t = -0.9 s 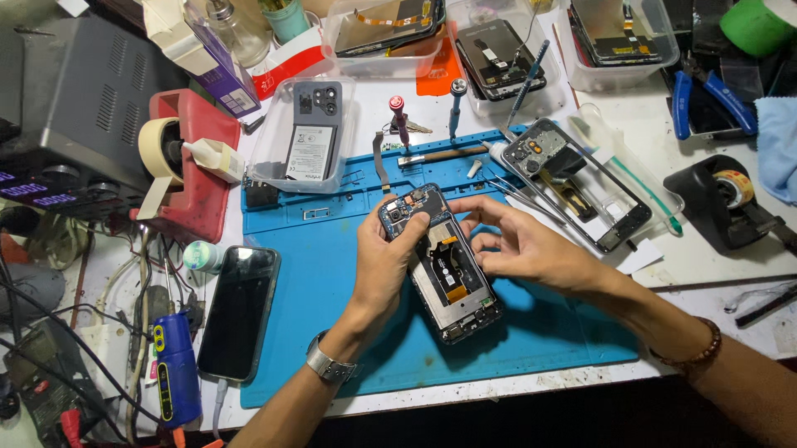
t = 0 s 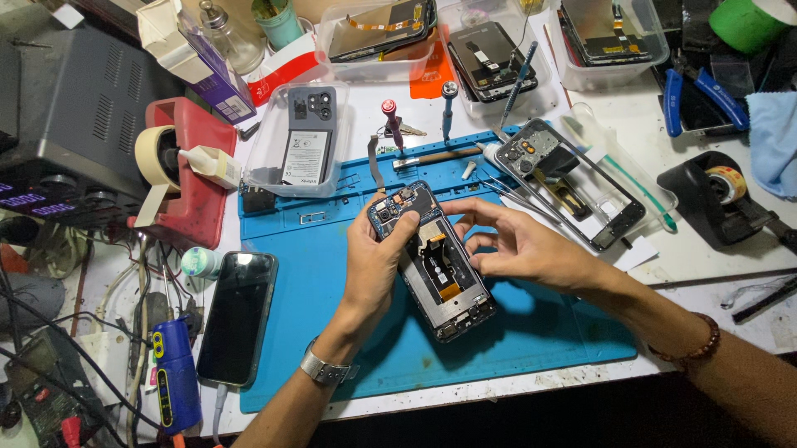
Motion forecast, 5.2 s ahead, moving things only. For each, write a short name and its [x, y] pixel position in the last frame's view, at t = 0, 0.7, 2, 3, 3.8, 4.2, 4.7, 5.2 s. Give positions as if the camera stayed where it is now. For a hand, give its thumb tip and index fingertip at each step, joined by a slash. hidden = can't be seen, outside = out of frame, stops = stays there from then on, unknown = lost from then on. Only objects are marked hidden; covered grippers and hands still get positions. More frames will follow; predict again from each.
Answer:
opened smartphone with exposed circuit board: [432, 261] [431, 262] [441, 271] [445, 277] [446, 279] [447, 282] [437, 250] [452, 234]
left hand: [422, 207]/[412, 213] [424, 208]/[416, 212] [429, 219]/[422, 226] [440, 229]/[432, 232] [444, 231]/[436, 234] [447, 232]/[441, 235] [411, 206]/[405, 212] [422, 234]/[414, 227]
right hand: [475, 270]/[439, 208] [477, 269]/[443, 207] [471, 249]/[452, 218] [470, 247]/[461, 238] [469, 240]/[464, 239] [469, 238]/[473, 247] [460, 216]/[443, 198] [480, 219]/[469, 210]

